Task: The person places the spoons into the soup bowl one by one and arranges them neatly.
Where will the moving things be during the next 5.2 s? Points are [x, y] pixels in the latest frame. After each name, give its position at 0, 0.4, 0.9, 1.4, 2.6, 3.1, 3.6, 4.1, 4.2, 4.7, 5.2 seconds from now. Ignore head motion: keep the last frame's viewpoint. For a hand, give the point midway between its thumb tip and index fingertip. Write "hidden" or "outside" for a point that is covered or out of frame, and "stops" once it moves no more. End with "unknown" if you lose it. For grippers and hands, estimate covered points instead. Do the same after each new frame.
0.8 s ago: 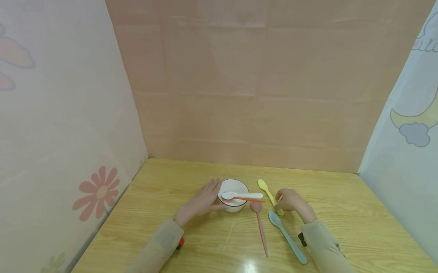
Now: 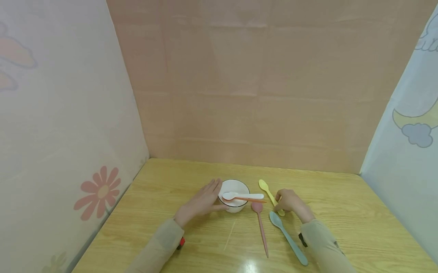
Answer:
yellow plastic spoon: [271, 196] [271, 196] [272, 197] [273, 197] [273, 185] [267, 180] [261, 178] [256, 179] [256, 179] [250, 182] [246, 185]
right hand: [281, 209] [281, 210] [283, 209] [287, 208] [290, 196] [286, 191] [280, 189] [276, 188] [274, 188] [269, 189] [266, 189]

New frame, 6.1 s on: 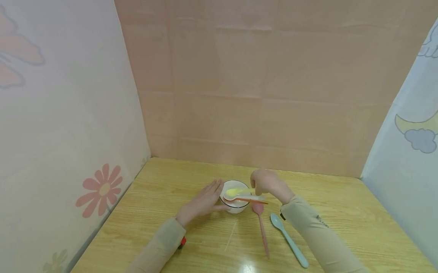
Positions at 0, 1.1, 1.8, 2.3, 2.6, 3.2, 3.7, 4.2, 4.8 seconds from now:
right hand: [263, 193] [259, 194] [264, 194] [274, 194] [281, 197] [288, 210] [291, 222] [294, 233] [294, 247]

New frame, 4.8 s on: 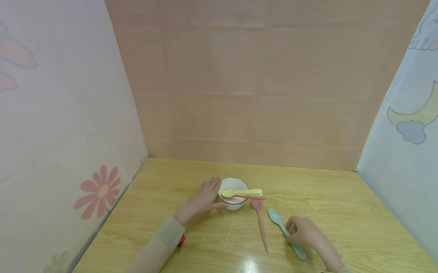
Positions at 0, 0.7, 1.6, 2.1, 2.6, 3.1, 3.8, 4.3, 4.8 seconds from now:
light blue plastic spoon: [286, 232] [286, 232] [287, 233] [290, 229] [295, 215] [297, 202] [292, 189] [283, 183] [274, 180]
right hand: [291, 240] [291, 241] [293, 240] [297, 236] [303, 220] [304, 207] [299, 194] [290, 188] [281, 185]

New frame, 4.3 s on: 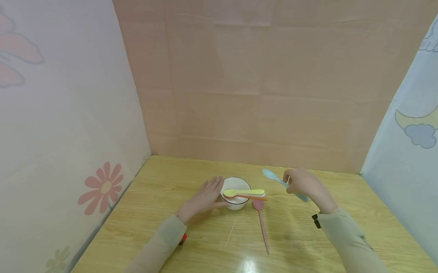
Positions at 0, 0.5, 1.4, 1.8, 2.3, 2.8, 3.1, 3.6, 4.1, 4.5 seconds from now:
light blue plastic spoon: [285, 185] [277, 182] [264, 181] [260, 181] [255, 182] [252, 184] [250, 184] [247, 185] [245, 187] [244, 188]
right hand: [293, 190] [284, 187] [272, 185] [268, 185] [265, 185] [262, 185] [260, 184] [257, 184] [253, 186] [253, 187]

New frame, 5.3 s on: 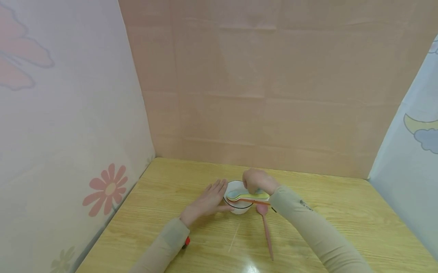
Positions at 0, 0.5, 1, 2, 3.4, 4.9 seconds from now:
right hand: [256, 191] [261, 188] [266, 188] [280, 195] [282, 224] [272, 238]

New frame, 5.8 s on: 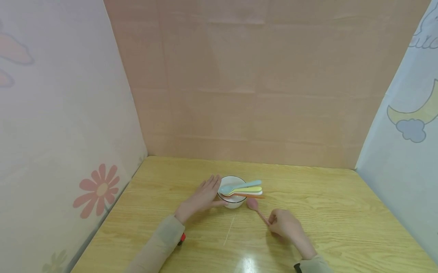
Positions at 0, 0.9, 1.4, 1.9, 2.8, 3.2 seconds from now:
pink long-handled spoon: [267, 223] [286, 212] [293, 198] [288, 184] [271, 174] [264, 173]
right hand: [274, 231] [295, 218] [303, 205] [298, 191] [282, 179] [275, 177]

